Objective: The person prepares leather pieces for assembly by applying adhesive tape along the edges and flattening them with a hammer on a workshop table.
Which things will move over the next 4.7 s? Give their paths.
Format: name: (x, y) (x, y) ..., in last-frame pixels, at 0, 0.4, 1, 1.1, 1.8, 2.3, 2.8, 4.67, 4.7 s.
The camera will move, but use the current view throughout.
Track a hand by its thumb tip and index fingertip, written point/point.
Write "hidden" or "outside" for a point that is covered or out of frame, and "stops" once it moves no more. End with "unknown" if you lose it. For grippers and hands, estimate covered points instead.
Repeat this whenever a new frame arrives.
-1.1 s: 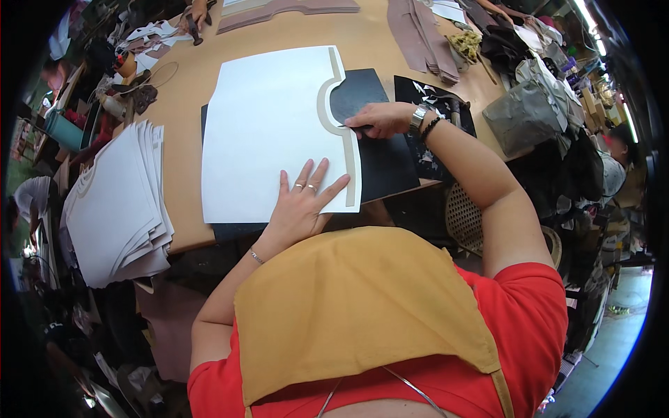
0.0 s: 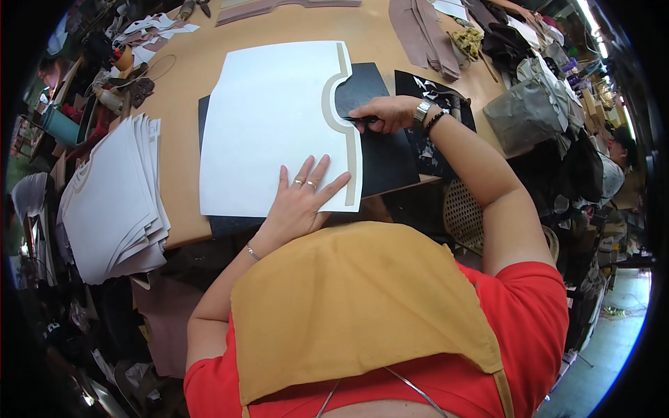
white leather panel with taped edge: (276, 124) (275, 125) (274, 126) (274, 126) (274, 126) (258, 130) stops
right hand: (349, 114)/(362, 130) (346, 116)/(361, 130) (344, 112)/(359, 128) (344, 112)/(359, 128) (349, 108)/(361, 124) (355, 109)/(358, 128) (342, 110)/(346, 131) stops

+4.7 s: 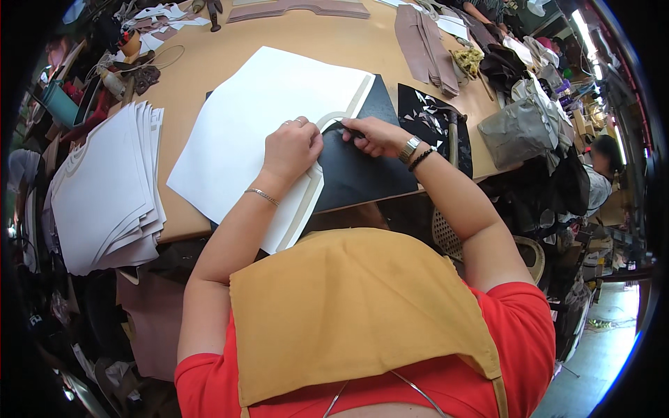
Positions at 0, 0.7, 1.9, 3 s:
white leather panel with taped edge: (259, 131) (259, 130) (336, 172) (334, 166)
small black thread snips: (350, 129) (346, 129) (393, 104) hidden
left hand: (317, 135)/(314, 138) (318, 135)/(314, 138) (309, 199)/(290, 158) (348, 109)/(349, 104)
right hand: (343, 120)/(348, 140) (339, 120)/(344, 140) (384, 109)/(381, 94) (374, 109)/(366, 98)

